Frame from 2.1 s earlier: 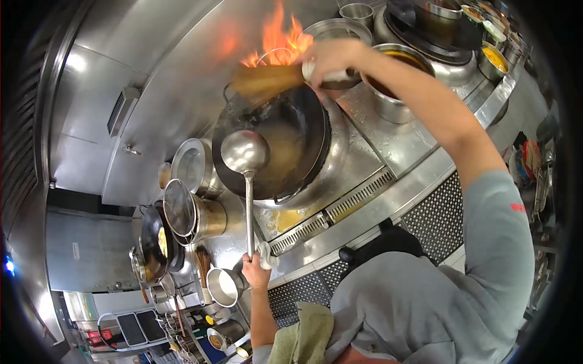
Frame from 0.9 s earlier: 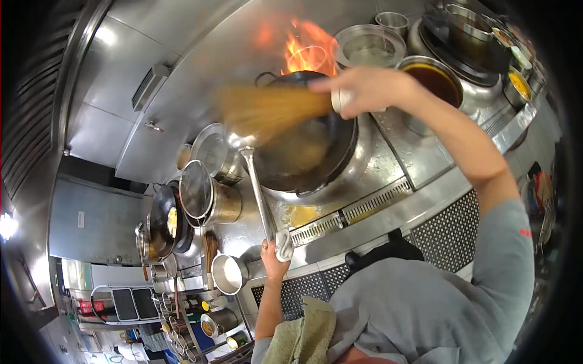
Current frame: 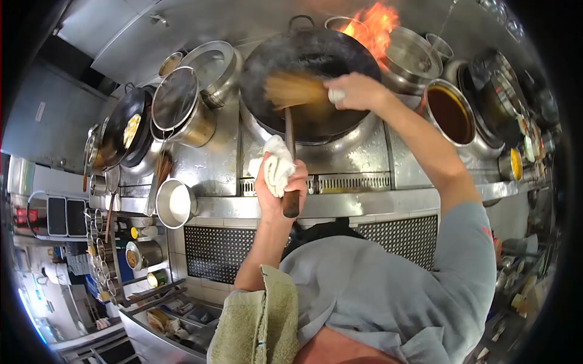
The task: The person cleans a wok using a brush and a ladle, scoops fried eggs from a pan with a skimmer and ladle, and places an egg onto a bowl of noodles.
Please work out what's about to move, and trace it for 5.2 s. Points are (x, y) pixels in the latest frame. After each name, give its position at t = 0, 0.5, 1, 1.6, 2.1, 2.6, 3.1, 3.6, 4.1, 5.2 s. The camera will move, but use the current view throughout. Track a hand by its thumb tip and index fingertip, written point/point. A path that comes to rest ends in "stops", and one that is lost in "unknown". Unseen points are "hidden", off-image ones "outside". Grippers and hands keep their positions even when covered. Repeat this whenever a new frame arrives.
bamboo wok brush: (305, 91) (316, 90) (307, 66) (358, 53) (303, 93) (335, 90) (273, 83) (294, 57) (345, 54) (367, 104)
long steel ladle with wooden grip: (290, 136) (283, 129) (277, 133) (257, 157) (252, 206) (243, 195) stops
white cloth: (276, 166) (261, 161) (252, 165) (255, 227) (257, 258) (266, 206) (308, 144) (307, 146) (307, 145) (267, 147)
large black wok: (310, 86) (310, 86) (310, 86) (310, 86) (310, 86) (310, 86) (309, 83) (308, 83) (308, 84) (277, 80)
left hand: (270, 155)/(286, 157) (253, 151)/(264, 155) (244, 156)/(256, 159) (253, 236)/(246, 222) (254, 268)/(249, 256) (267, 202)/(266, 193) (309, 132)/(315, 136) (307, 133)/(312, 136) (308, 133)/(312, 134) (272, 143)/(269, 137)
right hand: (342, 102)/(329, 81) (349, 97)/(334, 81) (343, 93)/(331, 69) (388, 81)/(380, 59) (325, 107)/(317, 87) (353, 98)/(344, 81) (293, 103)/(292, 82) (311, 85)/(306, 65) (371, 71)/(362, 62) (383, 145)/(388, 119)

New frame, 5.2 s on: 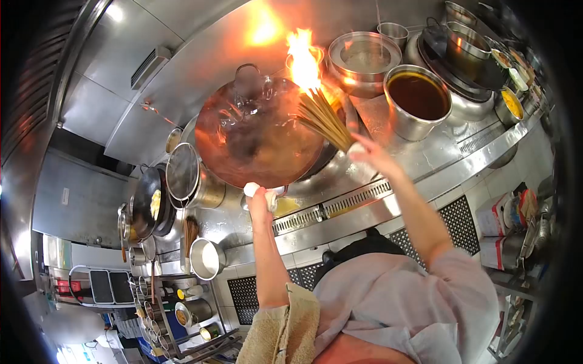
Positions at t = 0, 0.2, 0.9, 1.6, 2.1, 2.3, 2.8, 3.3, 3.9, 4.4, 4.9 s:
bamboo wok brush: (332, 126) (357, 155) (357, 149) (378, 169) (378, 183) stops
long steel ladle with wooden grip: (257, 239) (257, 239) (257, 239) (257, 239) (257, 239) (257, 239) (279, 240) (373, 56) (373, 74) (379, 58) (368, 65)
white cloth: (261, 194) (265, 196) (269, 199) (279, 196) (292, 208) (297, 270) (227, 291) (298, 283) (301, 298) (291, 314) (356, 337)
large black wok: (260, 132) (258, 131) (256, 115) (275, 128) (283, 128) stops
left hand: (264, 189)/(261, 185) (266, 188)/(261, 185) (275, 197)/(257, 193) (279, 187)/(280, 183) (281, 198)/(288, 195) (298, 269)/(299, 253) (220, 288)/(225, 279) (299, 277)/(293, 271) (304, 295)/(302, 294) (295, 310)/(293, 311) (359, 333)/(357, 335)
right hand: (352, 158)/(352, 132) (363, 189)/(367, 165) (368, 202)/(379, 167) (391, 209)/(395, 186) (314, 267)/(317, 249) (280, 282)/(284, 275) (312, 281)/(314, 274) (371, 77)/(375, 81) (385, 72)/(370, 81) (375, 78)/(376, 80) (374, 62)/(367, 65)

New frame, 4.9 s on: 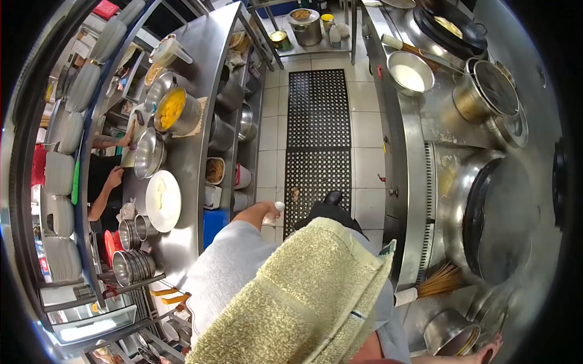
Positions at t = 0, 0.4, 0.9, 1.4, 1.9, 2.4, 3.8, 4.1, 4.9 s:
long steel ladle with wooden grip: (495, 319) (500, 312) (500, 320) (499, 327) (501, 316) (488, 325) (457, 269) (450, 306) (489, 325)
white cloth: (275, 212) (305, 189) (286, 204) (298, 183) (313, 166) (291, 191) (290, 138) (297, 133) (314, 153)
left hand: (281, 218)/(276, 214) (310, 196)/(301, 184) (291, 210)/(288, 205) (304, 189)/(298, 179) (311, 178)/(308, 168) (305, 194)/(304, 184) (294, 144)/(293, 144) (297, 142)/(296, 138) (319, 160)/(321, 157)
right hand: (496, 332)/(498, 327) (493, 336)/(497, 327) (493, 332)/(495, 330) (496, 348)/(499, 331) (495, 327)/(492, 327) (492, 330)/(490, 330) (465, 285)/(460, 285) (439, 309)/(438, 313) (493, 327)/(491, 327)

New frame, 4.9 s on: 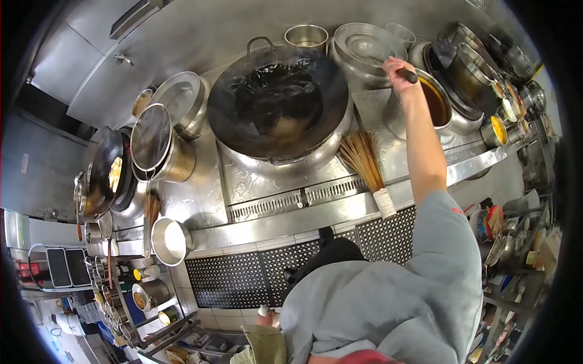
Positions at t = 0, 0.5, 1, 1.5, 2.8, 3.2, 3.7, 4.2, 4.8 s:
long steel ladle with wooden grip: (390, 62) (400, 124) (295, 249) (222, 245) (389, 65) (399, 56) (390, 163) (344, 248) (263, 243)
white cloth: (267, 313) (257, 313) (247, 323) (257, 327) (270, 311) (280, 322) (266, 328) (270, 333) (279, 337)
left hand: (273, 309)/(270, 305) (263, 310)/(262, 308) (252, 321)/(248, 321) (262, 327)/(259, 326) (274, 308)/(267, 310) (285, 320)/(279, 319) (274, 328)/(271, 326) (281, 338)/(280, 338) (283, 335)/(284, 335)
right hand: (392, 57)/(393, 60) (417, 121)/(418, 125) (317, 257)/(318, 256) (223, 259)/(230, 257) (387, 70)/(392, 77) (408, 49)/(411, 52) (399, 168)/(399, 169) (356, 269)/(356, 258) (267, 275)/(262, 268)

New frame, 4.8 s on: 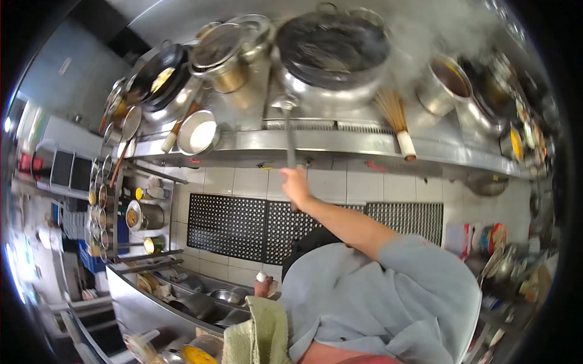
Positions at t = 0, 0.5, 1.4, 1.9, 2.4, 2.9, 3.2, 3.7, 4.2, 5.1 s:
long steel ladle with wooden grip: (291, 147) (276, 152) stops
white cloth: (264, 279) (254, 289) (234, 305) (258, 312) (281, 317) (169, 312) (152, 328) (215, 326) (217, 299) (229, 280)
lidded plastic pitcher: (144, 348) (144, 348) (144, 348) (144, 348) (144, 348) (144, 348) (144, 348) (145, 355) (144, 340) (116, 321)
left hand: (270, 278)/(270, 279) (283, 301)/(276, 297) (242, 298)/(237, 305) (328, 299)/(322, 305) (280, 296)/(273, 300) (179, 305)/(181, 311) (160, 322)/(164, 329) (219, 314)/(228, 321) (219, 287)/(231, 292) (231, 270)/(242, 274)
right hand: (285, 179)/(281, 172) (369, 171)/(376, 166) (308, 161)/(309, 167) (306, 162)/(303, 169) (315, 165)/(315, 167) (285, 204)/(289, 205) (203, 214)/(204, 210) (150, 353)/(153, 353) (124, 325)/(131, 323) (97, 311)/(102, 311)

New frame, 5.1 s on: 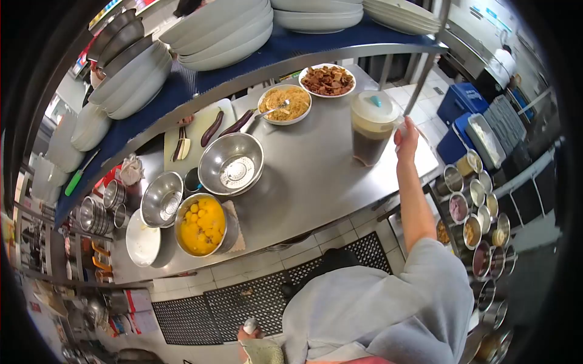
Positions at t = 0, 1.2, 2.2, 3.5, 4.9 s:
white cloth: (250, 326) (331, 358) outside outside outside
left hand: (257, 329)/(249, 326) (326, 351)/(319, 349) outside (461, 333)/(461, 334) outside
right hand: (409, 117)/(401, 129) (292, 301)/(286, 300) outside outside unknown

